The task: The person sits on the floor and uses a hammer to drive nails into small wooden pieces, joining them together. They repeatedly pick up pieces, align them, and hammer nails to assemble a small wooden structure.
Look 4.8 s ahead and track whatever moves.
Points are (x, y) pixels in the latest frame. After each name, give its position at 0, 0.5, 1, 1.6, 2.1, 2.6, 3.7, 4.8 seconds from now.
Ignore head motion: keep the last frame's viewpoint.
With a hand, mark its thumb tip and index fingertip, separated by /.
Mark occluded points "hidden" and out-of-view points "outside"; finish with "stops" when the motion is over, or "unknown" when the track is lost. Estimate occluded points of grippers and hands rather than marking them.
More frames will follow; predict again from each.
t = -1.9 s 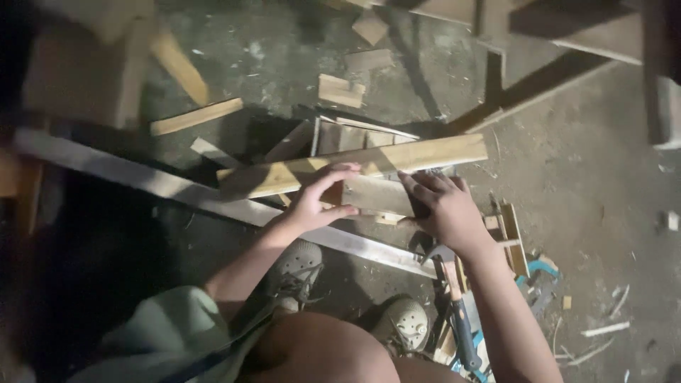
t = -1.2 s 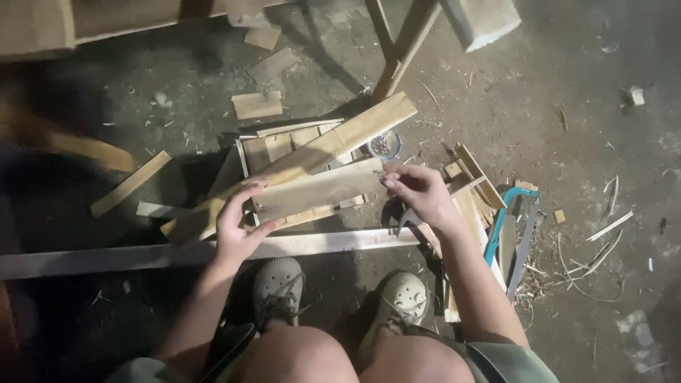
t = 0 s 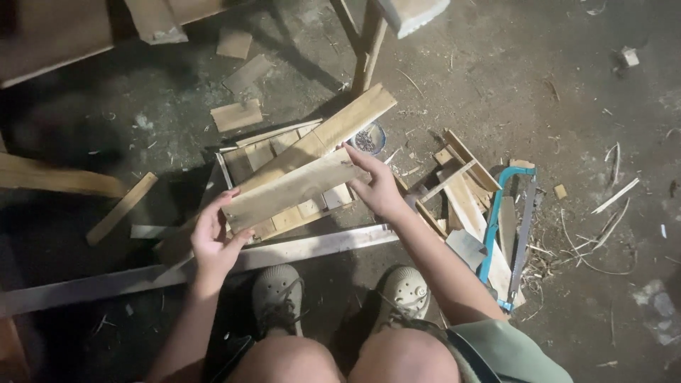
pale wooden slat: (292, 190) (286, 185) (284, 181) (287, 174) (292, 169) (292, 174) (292, 177) (301, 186)
orange-brown wooden slat: (231, 231) (249, 224) (242, 235) (248, 236) (253, 234) (253, 237) (263, 239) (252, 239)
brown wooden slat: hidden hidden hidden (360, 167) (368, 163) (374, 164) (377, 167) hidden
left hand: (259, 230)/(233, 199) (241, 219)/(229, 197) (219, 203)/(223, 194) (223, 188)/(227, 182) (231, 195)/(227, 186) (227, 202)/(218, 189) (241, 205)/(234, 187) (246, 219)/(236, 189)
right hand: (345, 181)/(343, 145) (340, 174)/(343, 154) (327, 184)/(329, 167) (334, 186)/(342, 161) (339, 185)/(347, 159) (340, 183)/(347, 158) (339, 182)/(346, 155) (336, 210)/(352, 133)

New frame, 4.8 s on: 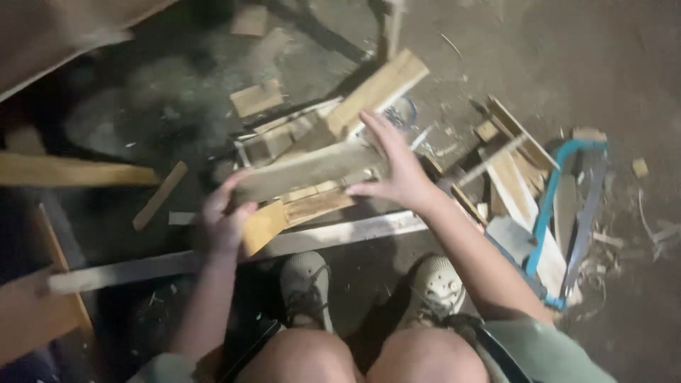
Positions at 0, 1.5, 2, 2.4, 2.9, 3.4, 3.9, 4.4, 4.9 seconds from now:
pale wooden slat: (309, 172) (291, 155) (340, 122) (361, 123) (401, 133) (396, 141) (314, 150) (332, 147) (332, 147)
orange-brown wooden slat: (263, 226) (244, 209) (245, 211) (289, 225) (301, 240) (299, 243) (299, 245) (309, 251) (289, 241)
brown wooden slat: hidden (366, 241) (366, 241) (366, 241) (366, 241) (366, 241) (366, 241) (366, 241) (329, 246)
left hand: (257, 206)/(246, 176) (240, 216)/(216, 189) (246, 216)/(221, 188) (311, 228)/(279, 186) (283, 193)/(292, 207) (308, 228)/(291, 188) (310, 229)/(290, 192) (309, 222)/(306, 198) (292, 213)/(310, 205)
right hand: (343, 198)/(359, 113) (341, 184)/(322, 144) (374, 160)/(372, 116) (382, 154)/(386, 111) (409, 163)/(417, 139) (400, 171)/(411, 146) (336, 172)/(323, 130) (316, 210)/(323, 205) (331, 185)/(328, 172)

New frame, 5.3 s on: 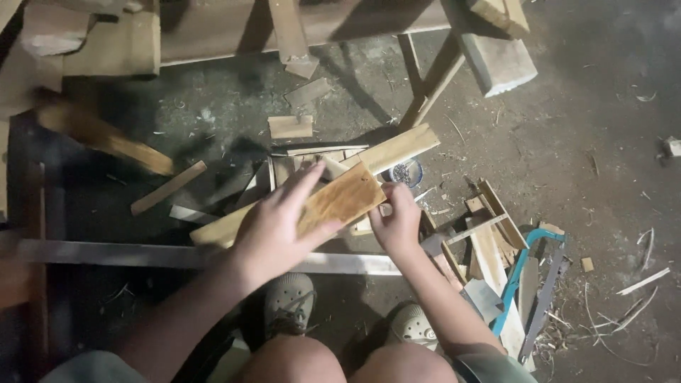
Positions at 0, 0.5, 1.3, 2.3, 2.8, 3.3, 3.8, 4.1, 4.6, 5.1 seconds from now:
orange-brown wooden slat: (335, 202) (356, 200) (356, 198) (352, 198) (351, 202) (344, 199) (345, 203) (349, 204) (349, 198) (342, 207)
claw hammer: (447, 268) (447, 268) (447, 268) (472, 282) (430, 265) (445, 266) (463, 267) (441, 268) (419, 277) (432, 273)
left hand: (341, 224)/(324, 162) (354, 226)/(359, 182) (346, 226)/(362, 180) (352, 226)/(351, 176) (348, 228)/(344, 202) (342, 222)/(329, 194) (342, 227)/(347, 190) (344, 228)/(337, 202) (342, 226)/(354, 183) (341, 230)/(333, 210)
right hand: (372, 198)/(381, 199) (366, 207)/(375, 200) (426, 258)/(428, 255) (464, 309)/(462, 305) (422, 285)/(425, 288) (432, 283)/(428, 292) (440, 291)/(433, 281) (425, 283)/(428, 293) (411, 294)/(416, 300) (421, 294)/(423, 302)

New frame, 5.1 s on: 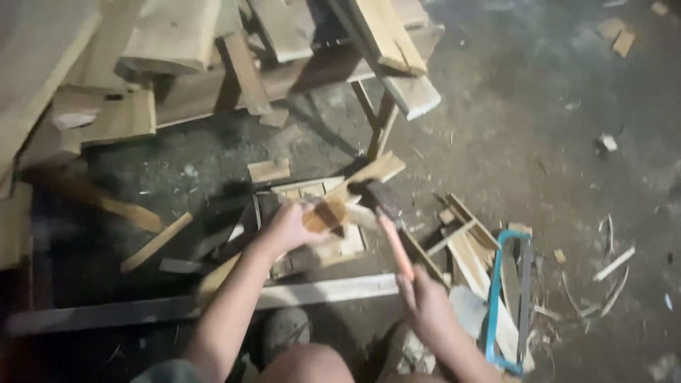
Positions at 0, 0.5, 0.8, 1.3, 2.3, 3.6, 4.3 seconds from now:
orange-brown wooden slat: (323, 217) (330, 209) (326, 209) (323, 204) (331, 203) (338, 198) (344, 194)
claw hammer: (400, 253) (403, 261) (410, 258) (439, 249) (447, 271) (447, 283) (455, 288)
left hand: (325, 236)/(317, 221) (331, 235)/(326, 198) (321, 231)/(320, 206) (322, 227)/(317, 186) (322, 221)/(341, 179) (337, 214)/(351, 182) (351, 214)/(355, 181)
right hand: (401, 280)/(405, 288) (400, 282)/(402, 288) (407, 281)/(406, 275) (435, 279)/(429, 282) (441, 294)/(438, 300) (441, 305)/(438, 307) (447, 309)/(447, 308)

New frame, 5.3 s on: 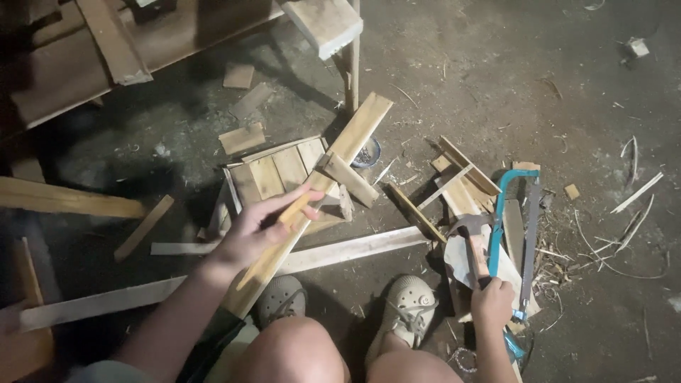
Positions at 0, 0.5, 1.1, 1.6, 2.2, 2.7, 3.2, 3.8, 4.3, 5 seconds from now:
orange-brown wooden slat: (279, 229) (301, 246) (321, 273) (323, 274) (309, 260) (277, 271) (271, 280) (284, 292) (285, 282) (273, 279)
claw hammer: (479, 266) (472, 277) (472, 277) (472, 277) (472, 277) (482, 255) (480, 251) (478, 250) (497, 246) (406, 255)
left hand: (291, 229)/(310, 188) (317, 274)/(322, 208) (331, 315)/(338, 234) (330, 309)/(338, 241) (334, 301)/(323, 230) (280, 216)/(304, 230) (274, 274)/(275, 252) (293, 273)/(285, 280) (306, 251)/(315, 253) (307, 244)/(319, 246)
right hand: (480, 285)/(489, 286) (365, 251)/(360, 241) (323, 264)/(319, 265) (338, 272)/(331, 274) (441, 232)/(437, 234) (480, 265)/(486, 270) (472, 257)/(487, 261) (472, 256)/(475, 264) (492, 256)/(502, 251) (394, 266)/(363, 247)

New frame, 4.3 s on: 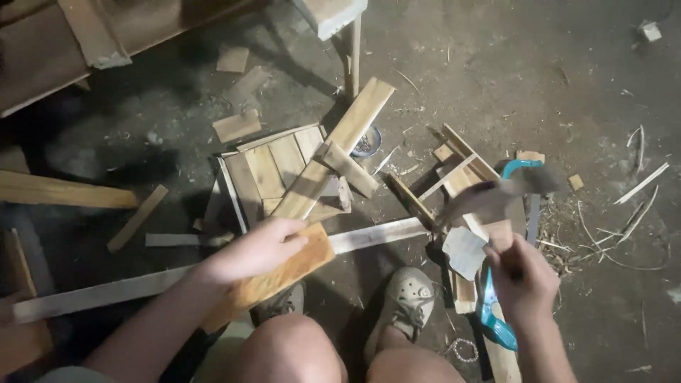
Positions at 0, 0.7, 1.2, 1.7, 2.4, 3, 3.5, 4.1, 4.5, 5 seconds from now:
orange-brown wooden slat: (279, 271) (267, 268) (282, 268) (290, 266) (289, 263) (292, 257) (294, 258) (269, 263) (274, 268) (286, 264)
claw hammer: (504, 243) (418, 256) (410, 276) (432, 259) (441, 262) (435, 270) (438, 264) (371, 272) (358, 275) (345, 270)
left hand: (302, 241)/(310, 243) (302, 233)/(315, 236) (303, 241)/(312, 222) (303, 239)/(303, 220) (297, 239)/(300, 218) (300, 239)/(302, 214) (300, 235)/(303, 213) (269, 202)/(289, 235) (290, 224)/(290, 248) (282, 221)/(300, 215)
right hand: (492, 250)/(502, 246) (393, 259)/(362, 238) (393, 281)/(376, 246) (396, 270)/(376, 229) (400, 267)/(379, 226) (395, 281)/(377, 232) (408, 268)/(386, 222) (413, 247)/(408, 262) (408, 250)/(403, 256) (393, 249)/(402, 235)

